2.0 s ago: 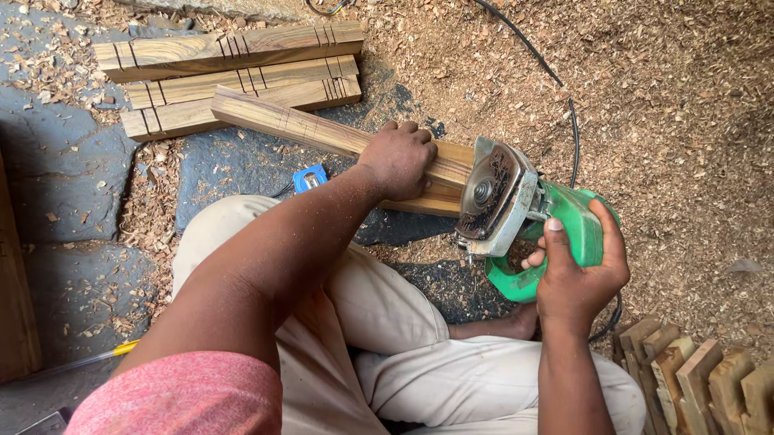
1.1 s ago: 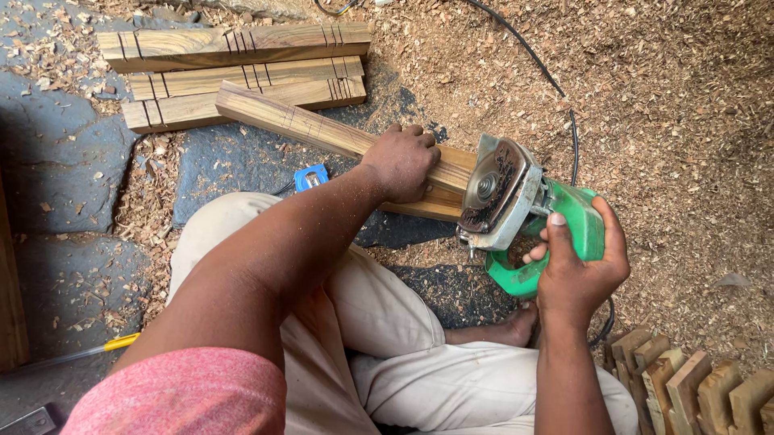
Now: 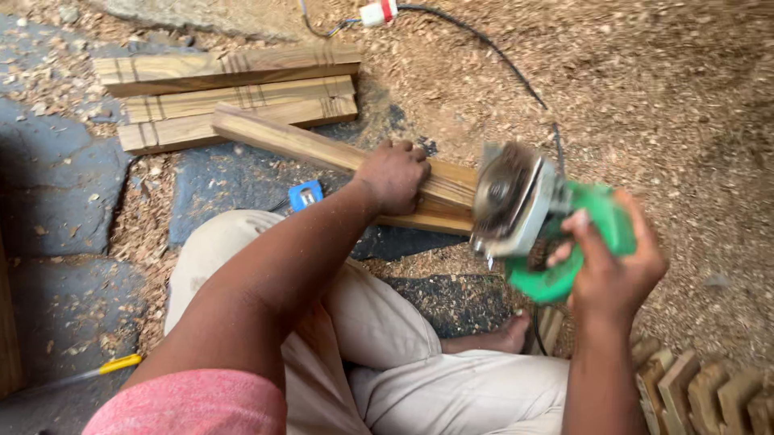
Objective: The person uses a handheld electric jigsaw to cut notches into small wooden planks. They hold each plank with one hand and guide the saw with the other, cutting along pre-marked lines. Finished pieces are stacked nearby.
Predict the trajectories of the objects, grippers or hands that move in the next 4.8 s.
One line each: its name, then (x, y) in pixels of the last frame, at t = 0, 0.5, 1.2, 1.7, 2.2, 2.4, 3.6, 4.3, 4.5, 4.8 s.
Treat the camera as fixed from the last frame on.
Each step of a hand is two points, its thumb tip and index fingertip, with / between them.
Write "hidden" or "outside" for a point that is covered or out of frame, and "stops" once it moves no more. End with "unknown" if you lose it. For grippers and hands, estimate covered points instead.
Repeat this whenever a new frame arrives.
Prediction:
green handheld electric saw: (548, 221) (527, 238) (576, 192) (651, 281) (649, 264) (633, 271) (522, 248) (522, 239) (521, 236) (518, 232)
narrow marked wooden plank: (347, 158) (340, 152) (346, 141) (444, 136) (421, 172) (421, 175) (400, 177) stops
left hand: (415, 193)/(415, 173) (416, 196)/(414, 173) (418, 190)/(419, 157) (469, 137)/(448, 102) (427, 192)/(413, 165) (409, 191)/(411, 168) (410, 201)/(407, 177) stops
right hand: (578, 212)/(611, 185) (543, 248)/(576, 226) (614, 189)/(649, 165) (689, 277)/(724, 267) (681, 261)/(716, 247) (660, 263)/(693, 245) (540, 250)/(566, 227) (545, 240)/(571, 217) (544, 238)/(571, 216) (543, 233)/(570, 210)

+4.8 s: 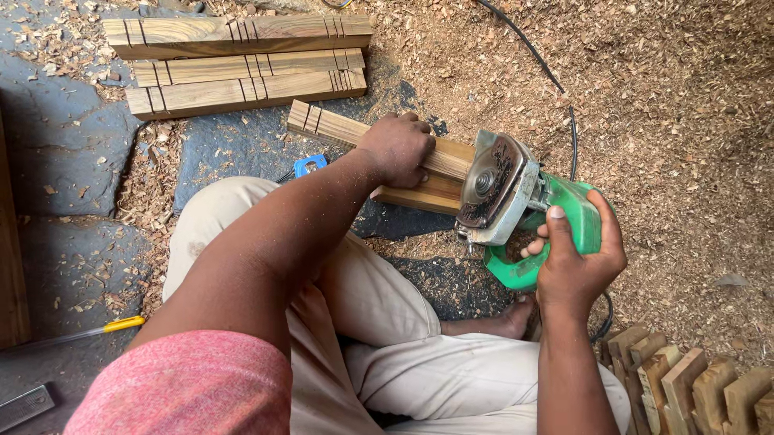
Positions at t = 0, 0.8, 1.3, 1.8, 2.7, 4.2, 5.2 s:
green handheld electric saw: (530, 208) (533, 192) (538, 150) (542, 243) (547, 160) (562, 267) (559, 251)
narrow marked wooden plank: (409, 147) (410, 144) (407, 143) (405, 147) (404, 140) (249, 55) (239, 52)
left hand: (419, 179)/(418, 154) (420, 179)/(420, 153) (419, 175)/(418, 152) (417, 173)/(416, 154) (419, 169)/(415, 149) (257, 45)/(254, 38) outside
right hand: (555, 209)/(584, 187) (559, 192)/(590, 170) (565, 138)/(599, 116) (573, 238)/(608, 213) (575, 150)/(612, 128) (590, 253)/(608, 225) (573, 241)/(593, 210)

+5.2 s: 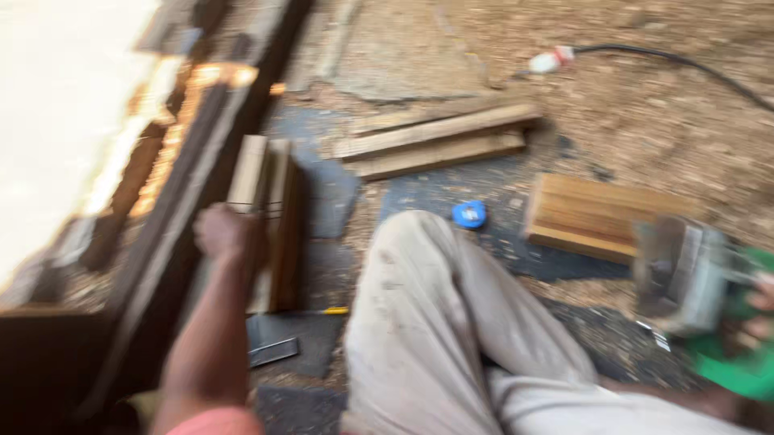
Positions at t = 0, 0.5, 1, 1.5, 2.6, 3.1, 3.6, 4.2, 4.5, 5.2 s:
green handheld electric saw: (720, 296) (719, 306) (706, 263) (656, 243) (658, 239) (653, 236) (652, 232) (652, 227) (653, 223) (655, 203)
narrow marked wooden plank: (242, 217) (506, 176) (527, 182) stops
left hand: (254, 207)/(228, 209) (513, 182)/(512, 172) (549, 209)/(550, 185) (546, 211)/(549, 185) (550, 213)/(553, 190) stops
right hand: (734, 281)/(773, 250) (758, 282)/outside (744, 250)/outside (668, 247)/(720, 228) (677, 240)/(725, 219) (677, 236)/(726, 215) (677, 230)/(727, 209) (676, 224)/(728, 204) (679, 218)/(732, 198) (680, 195)/(733, 171)

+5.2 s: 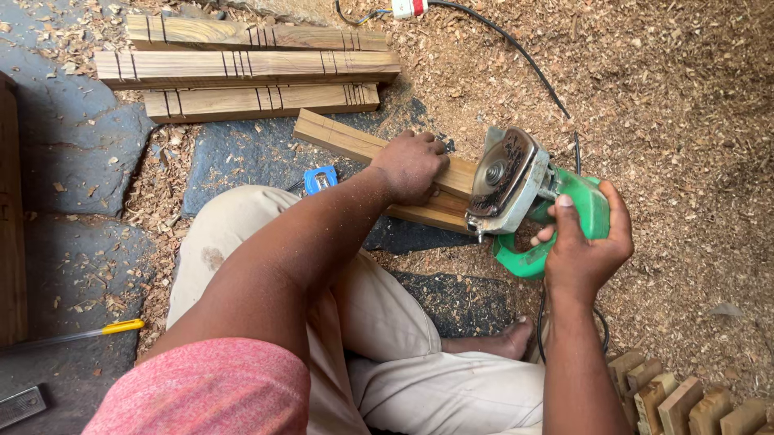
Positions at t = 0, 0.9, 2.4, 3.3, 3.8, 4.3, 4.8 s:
green handheld electric saw: (538, 201) (538, 261) (643, 286) (544, 275) (533, 252) (532, 246) (530, 245)
narrow marked wooden plank: (414, 162) (408, 163) (449, 175) (407, 170) stops
left hand: (432, 194)/(435, 168) (429, 191)/(429, 168) (471, 190)/(458, 158) (420, 195)/(423, 170) stops
right hand: (563, 198)/(597, 179) (557, 268)/(592, 245) (673, 282)/(709, 273) (552, 282)/(584, 260) (544, 262)/(576, 245) (547, 251)/(579, 235) (546, 253)/(579, 234)

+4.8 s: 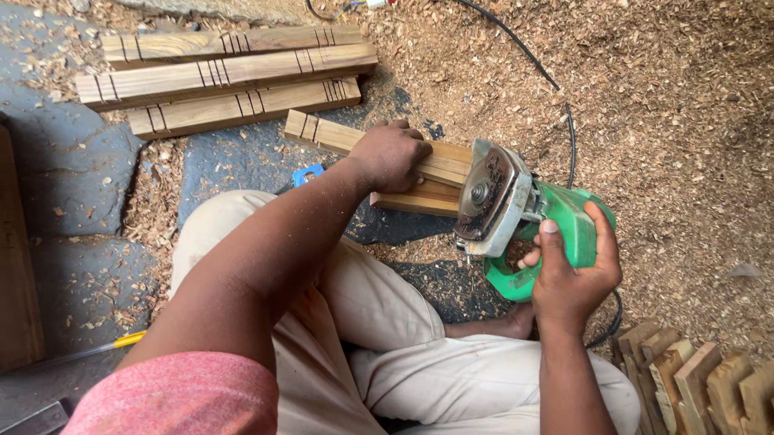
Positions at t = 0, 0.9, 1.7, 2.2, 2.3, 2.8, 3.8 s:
green handheld electric saw: (530, 219) (525, 211) (531, 185) (555, 166) (556, 205) (532, 230) (587, 195)
narrow marked wooden plank: (404, 155) (403, 154) (403, 152) (399, 150) (398, 152) (395, 152) (374, 143)
left hand: (416, 181)/(420, 158) (416, 184)/(421, 159) (413, 181)/(421, 158) (410, 176)/(421, 154) (410, 175)/(419, 156) (407, 175)/(412, 157) (390, 163)/(404, 141)
right hand: (546, 225)/(580, 203) (547, 212)/(580, 191) (554, 181)/(588, 160) (585, 159)/(617, 133) (585, 198)/(615, 170) (549, 234)/(586, 213) (622, 180)/(659, 149)

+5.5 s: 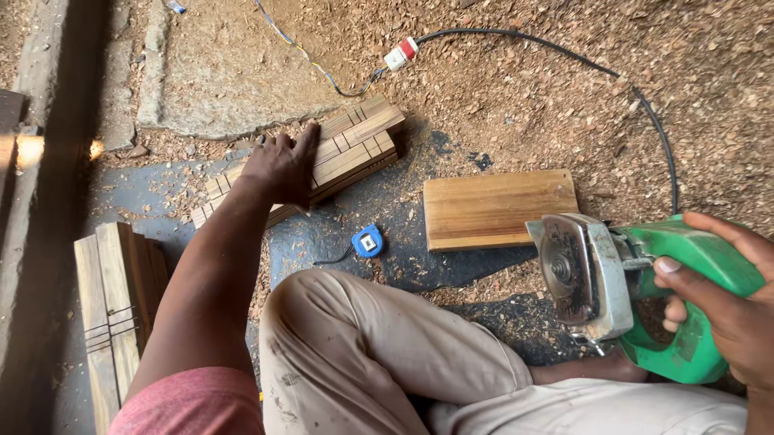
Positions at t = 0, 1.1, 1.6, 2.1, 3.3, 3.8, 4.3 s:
green handheld electric saw: (641, 288) hidden (633, 293) (658, 274) (559, 241) (550, 233) (550, 224)
narrow marked wooden plank: (97, 332) (130, 342) (204, 258) (430, 194) (402, 203) stops
left hand: (309, 215)/(313, 122) (196, 321)/(142, 303) (224, 285)/(193, 254) (418, 202)/(425, 194) (470, 224)/(465, 201) stops

